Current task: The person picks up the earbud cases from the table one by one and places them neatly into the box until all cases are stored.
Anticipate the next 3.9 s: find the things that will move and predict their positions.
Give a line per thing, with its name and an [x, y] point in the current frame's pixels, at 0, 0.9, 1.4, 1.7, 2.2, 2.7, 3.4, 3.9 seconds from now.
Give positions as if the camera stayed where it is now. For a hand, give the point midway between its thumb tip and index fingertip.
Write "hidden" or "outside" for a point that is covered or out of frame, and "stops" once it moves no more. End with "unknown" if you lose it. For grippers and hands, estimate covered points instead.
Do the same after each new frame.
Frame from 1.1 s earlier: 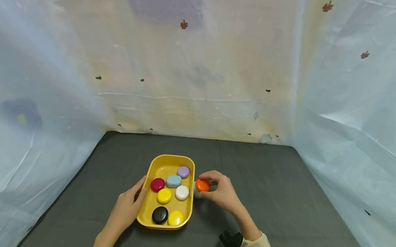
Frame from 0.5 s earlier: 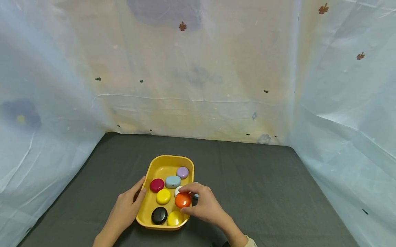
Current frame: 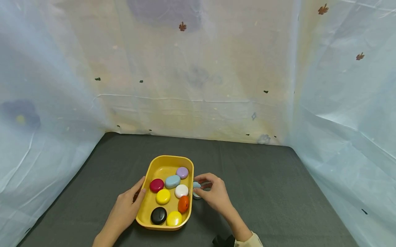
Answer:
light blue oval earbud case: [197, 190] [197, 190] [197, 190] [198, 190] [198, 190] [203, 186] [204, 181] [197, 181]
right hand: [191, 186] [192, 193] [192, 192] [193, 193] [193, 193] [198, 188] [199, 183] [192, 184]

